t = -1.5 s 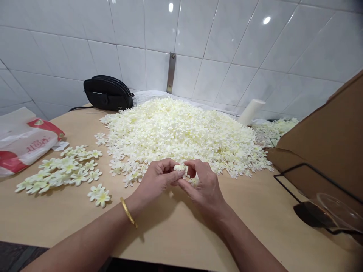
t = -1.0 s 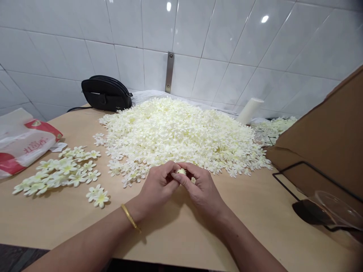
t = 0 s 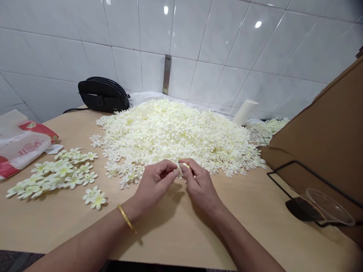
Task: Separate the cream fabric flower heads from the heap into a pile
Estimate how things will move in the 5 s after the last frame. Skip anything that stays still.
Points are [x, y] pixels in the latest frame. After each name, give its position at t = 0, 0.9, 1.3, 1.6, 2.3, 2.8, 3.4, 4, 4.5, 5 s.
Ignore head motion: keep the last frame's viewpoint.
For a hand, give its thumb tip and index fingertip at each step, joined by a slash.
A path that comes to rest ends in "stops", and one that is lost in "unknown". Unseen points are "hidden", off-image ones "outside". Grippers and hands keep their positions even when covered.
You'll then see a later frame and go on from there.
small stack of cream fabric flower heads: [183, 167] [178, 171] [178, 171] [181, 174] [176, 171] [179, 170] [177, 173] [176, 169] [174, 171] [177, 173]
left hand: [179, 172]/[179, 176] [176, 166]/[176, 175] [175, 165]/[175, 174] [174, 164]/[173, 173] [176, 167]/[178, 164] [178, 172]/[178, 168] [179, 173]/[177, 172] [175, 165]/[176, 174] [175, 164]/[176, 179] [180, 175]/[176, 181]
right hand: [184, 167]/[177, 167] [174, 177]/[182, 183] [179, 173]/[173, 173] [177, 175]/[177, 179] [178, 174]/[174, 174] [182, 169]/[185, 171] [180, 173]/[178, 174] [185, 176]/[173, 170] [182, 177]/[171, 174] [184, 176]/[179, 183]

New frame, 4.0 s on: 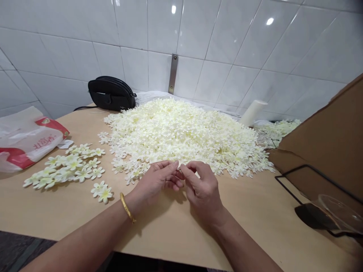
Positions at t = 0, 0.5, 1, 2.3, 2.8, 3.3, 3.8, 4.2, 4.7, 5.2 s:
small stack of cream fabric flower heads: [181, 168] [179, 169] [182, 172] [188, 149] [178, 157] [178, 162] [177, 160] [178, 160] [181, 161] [177, 160]
left hand: [180, 163]/[181, 173] [180, 162]/[181, 177] [185, 173]/[181, 179] [182, 196]/[180, 199] [176, 153]/[178, 167] [182, 166]/[176, 176] [181, 163]/[178, 175] [178, 158]/[174, 167] [181, 161]/[177, 166] [176, 151]/[175, 167]
right hand: [190, 175]/[178, 168] [187, 175]/[176, 172] [189, 175]/[184, 181] [193, 147]/[192, 152] [189, 163]/[180, 160] [182, 159]/[180, 164] [181, 158]/[179, 165] [181, 158]/[182, 164] [184, 156]/[190, 169] [183, 160]/[184, 164]

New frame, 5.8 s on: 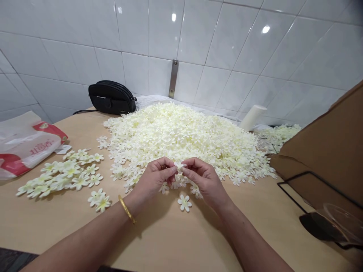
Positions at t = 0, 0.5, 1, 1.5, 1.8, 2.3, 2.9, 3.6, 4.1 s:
right hand: [184, 169]/[182, 169] [187, 172]/[181, 175] [191, 162]/[189, 165] [185, 164]/[186, 173] [191, 159]/[189, 166] [185, 171]/[177, 169] [184, 168]/[182, 167] [184, 169]/[184, 172] [184, 170]/[183, 173]

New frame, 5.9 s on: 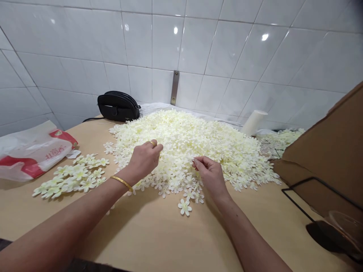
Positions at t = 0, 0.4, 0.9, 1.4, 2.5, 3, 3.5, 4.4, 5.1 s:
cream fabric flower head: [185, 206] [185, 206] [187, 207] [181, 179] [174, 169] [176, 172] stops
left hand: [157, 152]/[159, 158] [168, 180]/[170, 184] [191, 213]/[185, 206] [185, 183]/[179, 178] [177, 168]/[173, 175] [176, 164]/[176, 175] [179, 170]/[176, 176] [179, 175]/[178, 180] [181, 176]/[179, 183]
right hand: [195, 161]/[193, 166] [197, 160]/[193, 158] [207, 158]/[203, 155] [201, 160]/[196, 163] [181, 173]/[175, 173] [183, 173]/[181, 183] [181, 172]/[177, 172] [180, 174]/[172, 174] [182, 176]/[171, 179]

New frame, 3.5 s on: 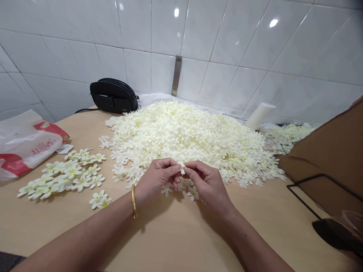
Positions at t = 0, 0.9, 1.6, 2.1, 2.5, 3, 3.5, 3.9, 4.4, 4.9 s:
cream fabric flower head: [182, 168] [183, 169] [184, 171] [185, 171] [184, 171] [183, 202] [187, 211] stops
layered cream fabric flower head: hidden hidden hidden hidden hidden [200, 161] [190, 167] [182, 169] [185, 170] [185, 170]
left hand: [184, 167]/[181, 174] [186, 173]/[184, 179] [187, 175]/[185, 182] [185, 174]/[183, 180] [181, 176]/[180, 182] [180, 198]/[175, 204] [188, 169]/[185, 183] [185, 170]/[183, 175] [188, 172]/[187, 185] [186, 173]/[184, 177]
right hand: [187, 169]/[182, 170] [186, 172]/[177, 172] [188, 174]/[176, 177] [187, 172]/[179, 174] [190, 169]/[188, 178] [203, 159]/[202, 166] [196, 169]/[188, 169] [193, 175]/[182, 169] [193, 172]/[187, 177] [191, 171]/[187, 175]

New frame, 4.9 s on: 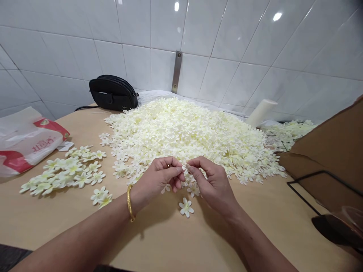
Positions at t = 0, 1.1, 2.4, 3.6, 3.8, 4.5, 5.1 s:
layered cream fabric flower head: [185, 167] [186, 166] [182, 166] [197, 158] [197, 154] [180, 167] [182, 169]
left hand: [186, 169]/[184, 174] [188, 172]/[185, 178] [186, 169]/[184, 178] [181, 177]/[180, 183] [184, 183]/[181, 189] [182, 170]/[180, 177] [184, 172]/[183, 180]
right hand: [191, 167]/[187, 172] [192, 167]/[190, 165] [188, 171]/[178, 176] [203, 157]/[199, 161] [203, 156]/[198, 156] [188, 171]/[176, 170] [188, 172]/[176, 174]

